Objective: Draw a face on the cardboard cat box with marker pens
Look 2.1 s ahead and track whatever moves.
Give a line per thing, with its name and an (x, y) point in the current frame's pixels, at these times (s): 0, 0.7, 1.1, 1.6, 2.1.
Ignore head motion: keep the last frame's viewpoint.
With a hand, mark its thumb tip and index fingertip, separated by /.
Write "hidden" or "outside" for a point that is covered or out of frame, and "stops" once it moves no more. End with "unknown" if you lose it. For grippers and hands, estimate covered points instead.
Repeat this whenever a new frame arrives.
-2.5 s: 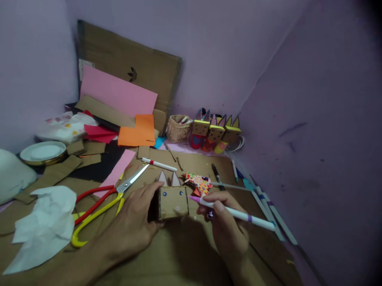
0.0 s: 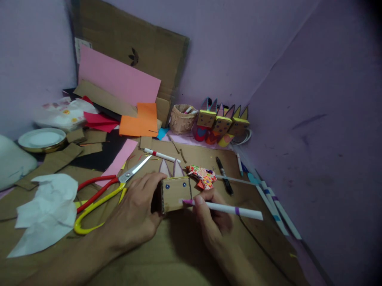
white marker with purple band: (223, 208) (223, 207) (221, 209) (247, 212) (251, 204)
left hand: (159, 206)/(169, 180) (160, 205)/(170, 179) (161, 205)/(169, 177) (128, 163)/(129, 158) (135, 192)/(145, 192)
right hand: (197, 197)/(194, 209) (197, 197)/(193, 208) (195, 200)/(192, 210) (213, 187)/(211, 184) (224, 183)/(216, 181)

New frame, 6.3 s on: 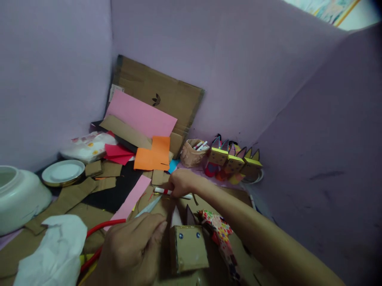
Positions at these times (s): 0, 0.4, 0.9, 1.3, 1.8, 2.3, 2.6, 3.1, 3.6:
white marker with red band: (176, 193) (189, 219) (247, 273) (229, 274) (236, 273) (244, 281) outside outside outside
red marker's white cap: (158, 190) (167, 211) (143, 185) (152, 205) (161, 222) (163, 220) (160, 218) (156, 215) (159, 209)
left hand: (159, 223)/(167, 228) (163, 225)/(173, 214) (147, 216)/(151, 211) (157, 221)/(161, 214) (168, 243)/(180, 242) (167, 242)/(178, 244) (163, 236)/(171, 236) (159, 230)/(165, 226) (163, 226)/(166, 219)
right hand: (174, 194)/(174, 191) (194, 228)/(189, 227) outside outside (243, 276)/(229, 269) (247, 279)/(243, 266) outside/(247, 284) outside outside/(225, 268)

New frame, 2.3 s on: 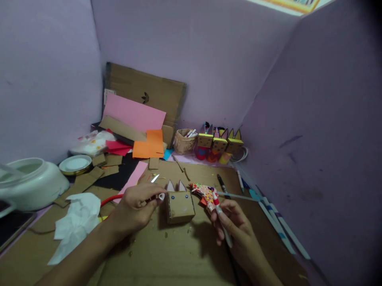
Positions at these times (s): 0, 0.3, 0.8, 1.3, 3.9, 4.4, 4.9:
white marker with red band: (222, 222) (222, 227) (219, 229) (213, 231) hidden hidden hidden
red marker's white cap: (162, 196) (160, 196) (157, 196) (159, 191) hidden (138, 191) (125, 181)
long white straw: (11, 169) (11, 169) (11, 169) (11, 169) (11, 169) (99, 153) (161, 162)
left hand: (159, 195)/(167, 197) (157, 196)/(164, 198) (156, 197)/(161, 196) (158, 193)/(161, 190) unknown
right hand: (218, 213)/(219, 209) (220, 217)/(219, 218) (218, 221)/(217, 222) (205, 223)/(208, 216) unknown

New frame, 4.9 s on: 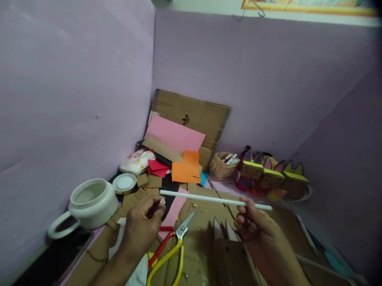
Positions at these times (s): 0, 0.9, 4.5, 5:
red marker's white cap: (162, 203) (168, 214) (175, 224) (174, 221)
long white straw: (215, 199) (249, 213) hidden hidden
left hand: (161, 205)/(165, 201) (166, 216)/(175, 212) (171, 227)/(178, 223) (168, 223)/(180, 222)
right hand: (243, 200)/(241, 203) (273, 221)/(267, 214) unknown

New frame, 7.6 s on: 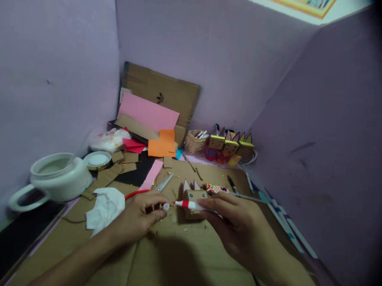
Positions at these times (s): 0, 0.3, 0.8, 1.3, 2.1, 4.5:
white marker with red band: (197, 206) (187, 210) (185, 208) (184, 191) (248, 162) hidden
red marker's white cap: (166, 207) (167, 210) (166, 209) (163, 200) (236, 173) hidden
left hand: (165, 211)/(170, 213) (163, 213)/(172, 214) (167, 210)/(170, 219) (168, 201)/(165, 211) (157, 182)/(158, 189) unknown
right hand: (206, 209)/(195, 207) (193, 210)/(186, 216) (187, 203)/(185, 211) (177, 198)/(178, 190) (247, 155)/(252, 158) (202, 125)/(201, 122)

